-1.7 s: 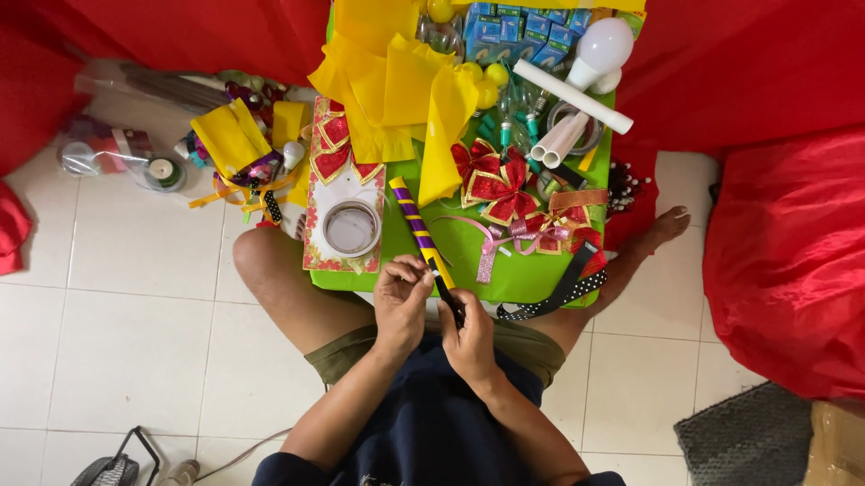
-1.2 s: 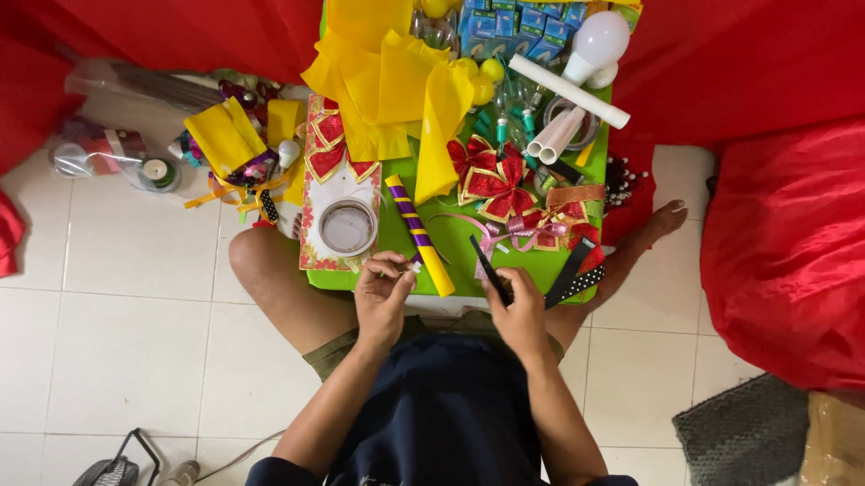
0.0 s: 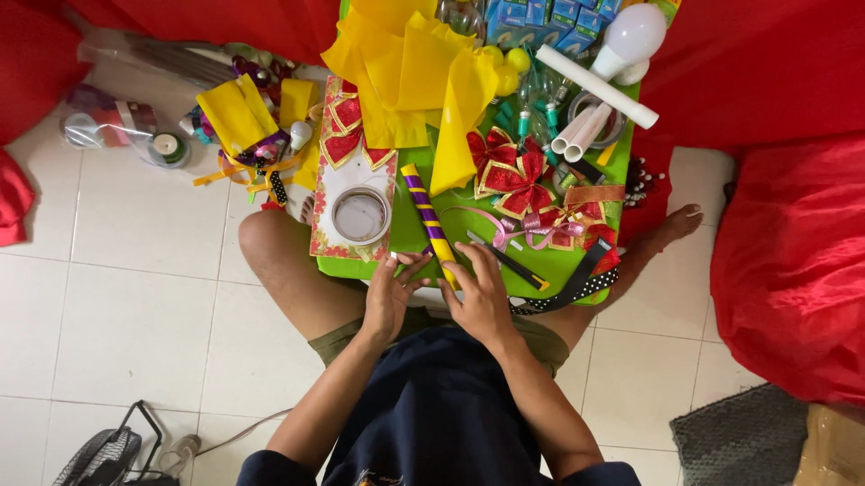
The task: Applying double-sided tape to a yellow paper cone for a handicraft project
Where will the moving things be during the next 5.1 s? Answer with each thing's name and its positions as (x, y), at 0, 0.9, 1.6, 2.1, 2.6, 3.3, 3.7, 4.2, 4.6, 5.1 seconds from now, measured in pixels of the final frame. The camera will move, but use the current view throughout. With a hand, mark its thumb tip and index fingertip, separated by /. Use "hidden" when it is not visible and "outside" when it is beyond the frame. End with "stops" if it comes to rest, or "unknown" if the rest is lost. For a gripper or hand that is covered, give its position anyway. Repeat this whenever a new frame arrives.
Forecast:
small white piece of double-sided tape: (393, 255) (399, 254) (401, 256) (403, 258) (388, 261) (415, 260) (446, 281) (491, 290) (598, 266) (522, 247)
left hand: (392, 259)/(408, 263) (395, 259)/(408, 265) (399, 260)/(410, 265) (400, 262)/(410, 270) (386, 264)/(399, 272) (411, 262)/(408, 264) (442, 282)/(426, 275) (471, 296)/(458, 285) (423, 258)/(423, 254) (415, 259)/(418, 254)
right hand: (438, 278)/(443, 263) (432, 276)/(435, 257) (432, 276)/(432, 260) (436, 279)/(429, 259) (422, 283)/(423, 256) (446, 270)/(444, 261) (454, 283)/(451, 275) (491, 288)/(490, 286) (601, 267)/(610, 258) (529, 250)/(535, 240)

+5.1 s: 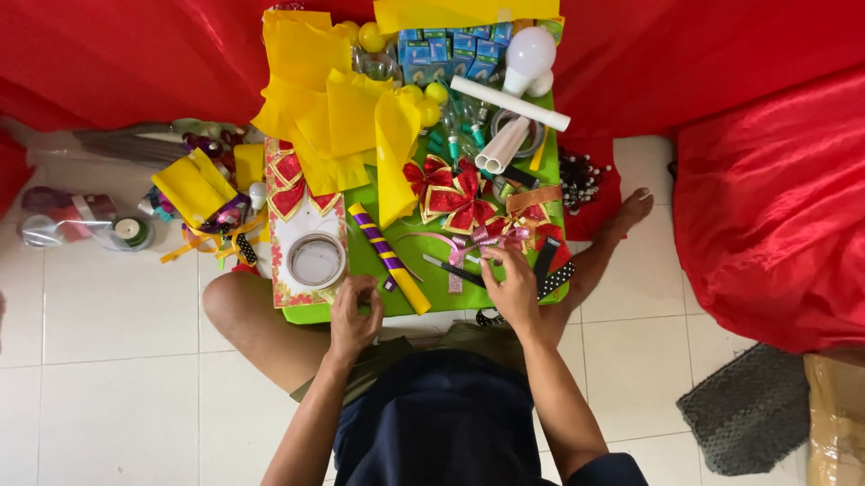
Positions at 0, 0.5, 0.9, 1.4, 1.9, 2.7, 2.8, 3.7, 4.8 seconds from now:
yellow paper tube with purple ribbon: (389, 259) (389, 259) (389, 259) (389, 259) (389, 259) (389, 259) (389, 259) (391, 255) (396, 288)
small white piece of double-sided tape: (474, 259) (564, 248) (574, 244) (571, 223) (570, 223) hidden hidden hidden hidden
right hand: (481, 261)/(484, 250) (571, 251)/(580, 241) (582, 247)/(592, 236) (575, 226)/(584, 214) (573, 225)/(580, 214) (570, 225)/(581, 214) (567, 226)/(576, 218) (398, 288)/(406, 271) (419, 318)/(421, 300)

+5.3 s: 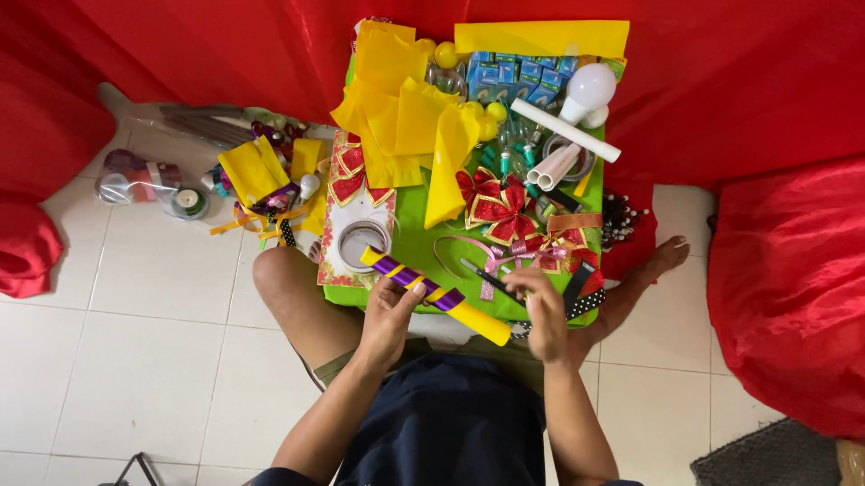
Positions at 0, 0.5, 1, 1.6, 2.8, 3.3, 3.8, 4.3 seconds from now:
yellow paper tube with purple ribbon: (435, 296) (447, 297) (450, 299) (445, 293) (463, 304) (461, 288) (433, 286) (436, 293)
left hand: (423, 285)/(421, 272) (433, 289)/(432, 276) (435, 292)/(435, 279) (431, 291)/(428, 274) (415, 324)/(424, 277) (459, 309)/(456, 280) (441, 282)/(436, 268) (446, 291)/(434, 278)
right hand: (531, 298)/(505, 277) (462, 311)/(480, 286) (478, 292)/(474, 285) (457, 303)/(457, 307) (499, 298)/(486, 293) (462, 290)/(462, 290) (473, 286)/(473, 274) (467, 298)/(471, 299)

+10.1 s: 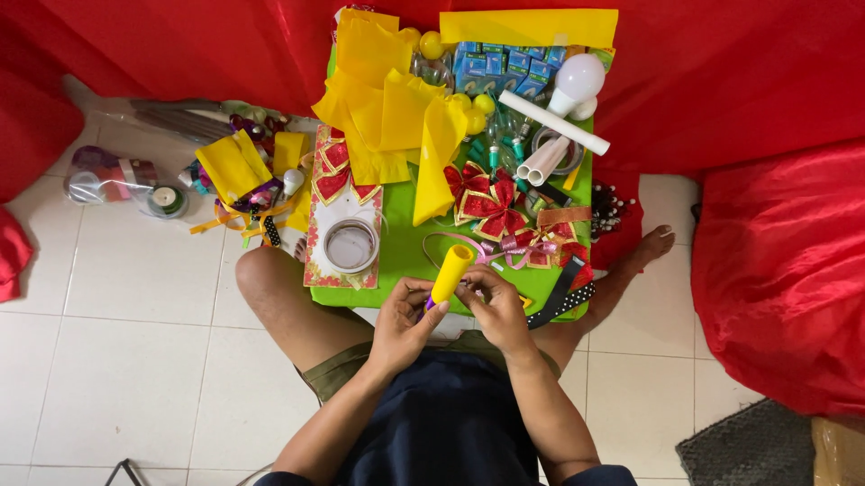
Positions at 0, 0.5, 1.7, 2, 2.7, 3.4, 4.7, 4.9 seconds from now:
right hand: (454, 287)/(454, 284) (464, 293)/(463, 284) (462, 295)/(461, 292) (463, 294)/(462, 291) (462, 293)/(462, 291) (463, 291)/(464, 293) (471, 295)/(467, 298) (479, 307)/(479, 298)

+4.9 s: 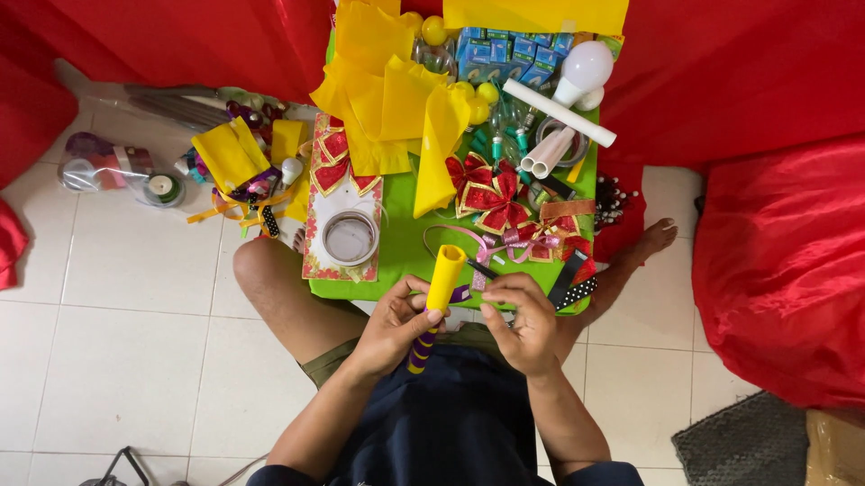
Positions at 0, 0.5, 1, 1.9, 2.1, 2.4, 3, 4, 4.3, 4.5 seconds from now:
yellow paper tube with purple ribbon: (435, 309) (436, 314) (433, 314) (437, 323) (437, 323) (437, 325) (438, 324) (442, 320) (441, 327) (443, 329)
left hand: (440, 313)/(436, 294) (440, 312)/(439, 296) (440, 317)/(438, 298) (443, 328)/(444, 305) (441, 328)/(443, 307) (441, 329)/(444, 309) (440, 329)/(443, 309) (443, 334)/(441, 310) (446, 344)/(446, 318) (444, 347)/(445, 321)
right hand: (481, 303)/(482, 294) (471, 303)/(465, 297) (480, 311)/(474, 299) (472, 310)/(469, 311) (471, 313)/(469, 315) (471, 315)/(470, 316) (474, 316)/(470, 317) (461, 315)/(463, 304) (469, 325)/(476, 313) (469, 324)/(470, 313)

